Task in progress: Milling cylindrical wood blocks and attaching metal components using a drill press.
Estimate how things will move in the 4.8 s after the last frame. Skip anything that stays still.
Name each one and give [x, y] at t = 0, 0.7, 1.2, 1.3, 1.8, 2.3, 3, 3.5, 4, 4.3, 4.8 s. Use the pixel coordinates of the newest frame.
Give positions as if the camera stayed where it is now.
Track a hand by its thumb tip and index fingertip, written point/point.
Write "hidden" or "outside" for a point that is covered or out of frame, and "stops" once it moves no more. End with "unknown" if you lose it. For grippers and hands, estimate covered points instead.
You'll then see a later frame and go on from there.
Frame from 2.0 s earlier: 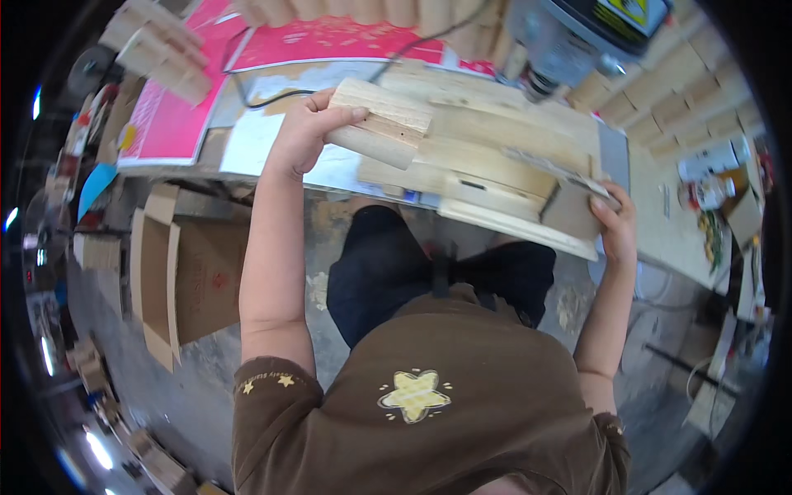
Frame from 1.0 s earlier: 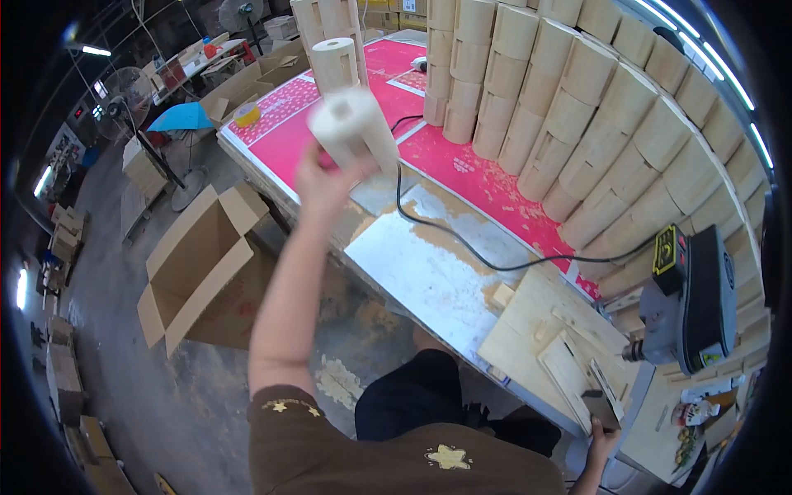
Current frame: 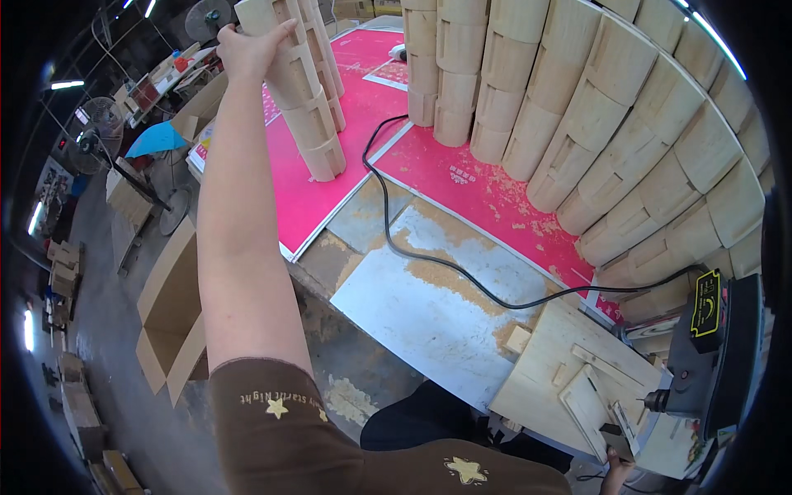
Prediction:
grooved wooden cylinder block: [269, 21] [293, 15] stops
grooved wooden cylinder block: hidden hidden hidden hidden hidden hidden [687, 467] [586, 439] [551, 400] [570, 396] [596, 404]
wooden jig with metal guide: [600, 415] [601, 421] [602, 423] [602, 432] [615, 444] [628, 463] [628, 463] [628, 463] [599, 416] [599, 416] [607, 415]
left hand: [291, 29]/[235, 32] [348, 147]/[322, 140] unknown
right hand: [611, 452]/[616, 443] [613, 459]/[620, 451] [599, 440]/[616, 421] [593, 447]/[611, 427] [607, 433]/[623, 409] unknown

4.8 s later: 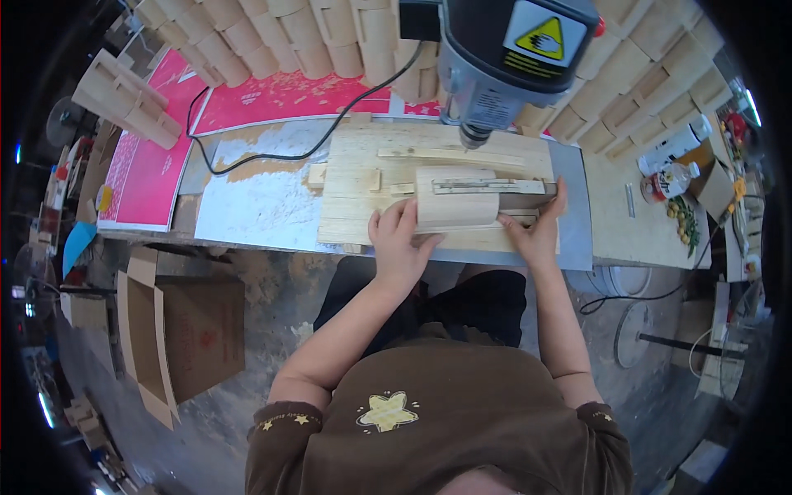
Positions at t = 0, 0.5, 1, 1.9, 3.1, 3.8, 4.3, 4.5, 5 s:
grooved wooden cylinder block: [457, 198] [441, 170] [437, 169] [451, 170] [465, 170] [341, 231] [408, 237] [439, 225] [454, 168]
wooden jig with metal guide: [476, 202] [468, 175] [466, 175] [480, 176] [492, 176] [466, 234] [463, 242] [463, 233] [463, 175]
drill press lever with red knob: [599, 28] [599, 28] [582, 47] [575, 69] [573, 48] hidden hidden hidden hidden
left hand: [436, 241]/[417, 198] [414, 210]/[409, 172] [413, 208]/[411, 174] [421, 205]/[415, 180] [446, 203]/[436, 171] [326, 223]/[319, 222] [386, 214]/[380, 234] [401, 220]/[395, 221] [432, 210]/[416, 165]
right hand: [500, 215]/[555, 176] [490, 195]/[545, 159] [576, 2]/[574, 18] [572, 30]/[578, 46] outside/[562, 18] [526, 236]/[528, 214] [509, 242]/[511, 221] [505, 239]/[508, 215] [511, 182]/[514, 155]

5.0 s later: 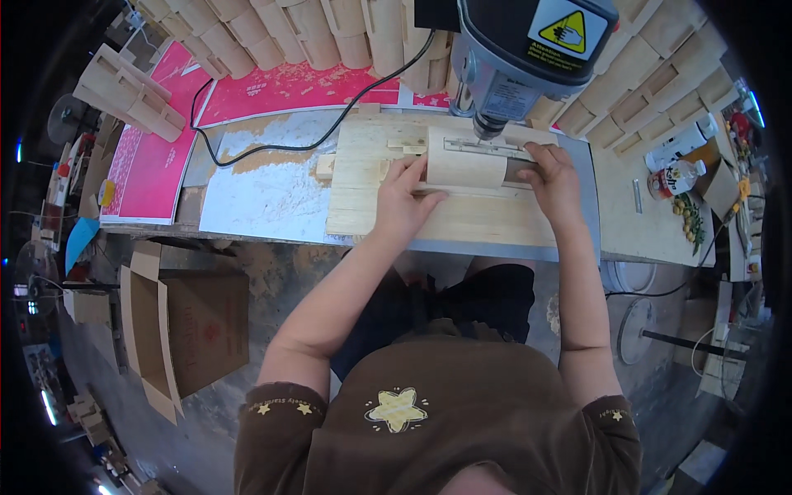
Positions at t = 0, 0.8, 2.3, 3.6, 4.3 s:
grooved wooden cylinder block: [467, 158] [445, 161] [441, 163] [339, 188] [391, 210]
wooden jig with metal guide: [476, 166] [475, 171] [485, 171] [463, 206] [455, 203]
left hand: [444, 200]/[428, 155] [423, 196]/[419, 164] [432, 194]/[421, 179] [303, 180]/[306, 172] [369, 184]/[374, 181]
right hand: [523, 174]/[527, 148] outside/[597, 7] [527, 169]/[534, 164] [491, 205]/[506, 188] [480, 211]/[493, 195]

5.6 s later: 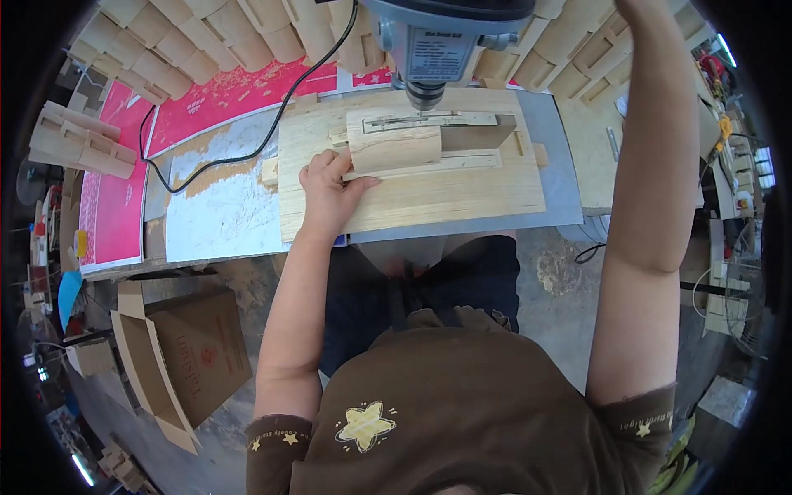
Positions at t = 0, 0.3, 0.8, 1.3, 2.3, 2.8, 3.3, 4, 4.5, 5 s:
grooved wooden cylinder block: [395, 140] [383, 141] [382, 142] [410, 137] [414, 136] [320, 227] [232, 226] [131, 231] [109, 202] [110, 194]
wooden jig with metal guide: [429, 141] [415, 141] [416, 141] [439, 139] [442, 139] [435, 208] [411, 212] [426, 206] [435, 210] [412, 187]
drill press lever with red knob: hidden [525, 50] [513, 66] [514, 37] hidden hidden hidden hidden hidden outside
left hand: [370, 187]/[356, 153] [364, 187]/[351, 158] [364, 188]/[350, 155] [392, 180]/[376, 149] [401, 172]/[384, 147] [291, 215]/[291, 229] [252, 245]/[225, 239] [165, 232]/[139, 233] [132, 192]/[114, 210] [358, 242]/[347, 216]

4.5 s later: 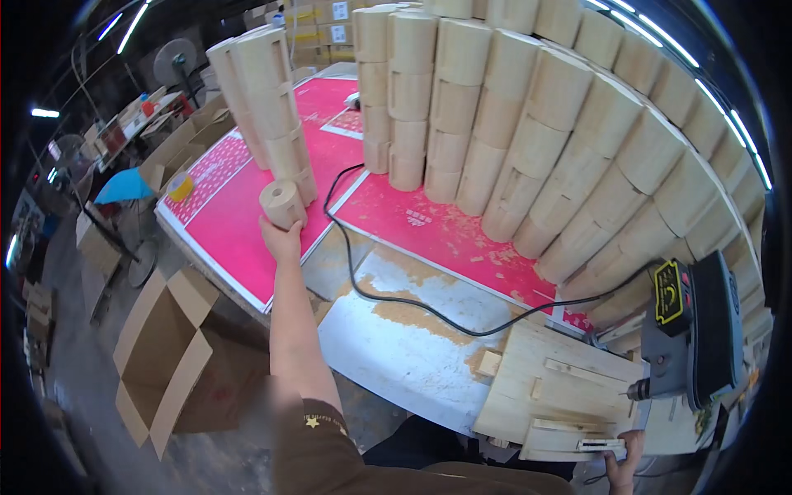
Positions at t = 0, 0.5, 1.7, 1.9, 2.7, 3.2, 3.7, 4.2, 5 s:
grooved wooden cylinder block: [283, 205] [303, 209] stops
grooved wooden cylinder block: hidden hidden hidden hidden hidden [581, 448] [531, 420] [564, 431] [579, 384]
wooden jig with metal guide: [574, 442] [594, 433] [611, 446] [611, 446] [611, 446] [611, 446] [576, 437] [579, 436] [596, 396]
left hand: [308, 219]/[275, 212] [516, 442]/[528, 424] [515, 436]/[525, 424] [514, 435]/[524, 425] [670, 489]/[690, 412] [581, 455]/[574, 407] [540, 414]/[513, 387] [563, 433]/[541, 402] [543, 405]/[554, 388]
right hand: [606, 453]/[621, 442] [599, 441]/[619, 418] unknown

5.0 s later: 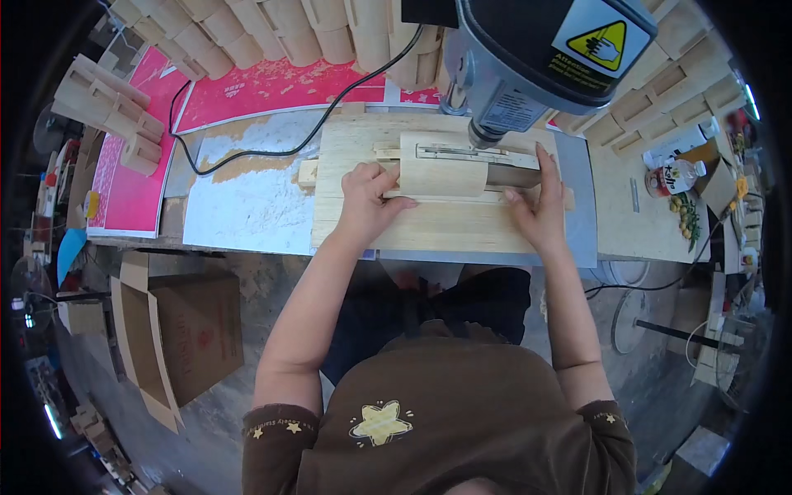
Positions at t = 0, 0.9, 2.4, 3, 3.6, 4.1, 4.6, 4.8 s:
grooved wooden cylinder block: [444, 165] [441, 160] [471, 162] [340, 194] [450, 219] [465, 158] [442, 159] [434, 158]
wooden jig with metal guide: [468, 172] [469, 167] [498, 170] [471, 215] [472, 224] [482, 167] [471, 167] [463, 166]
drill press lever with red knob: hidden [566, 126] [592, 56] hidden hidden [618, 19] [616, 21] [596, 72]
left hand: [407, 202]/[404, 177] [406, 202]/[402, 173] [445, 201]/[438, 169] [323, 204]/[313, 203] [418, 222]/[402, 213] [433, 205]/[420, 161] [410, 201]/[405, 163] [407, 202]/[401, 164]
right hand: [511, 186]/[543, 144] [543, 165]/[548, 148] outside/[599, 7] [531, 216]/[537, 193] [515, 228]/[522, 206] [522, 174]/[528, 148] outside [619, 61]/[623, 54]

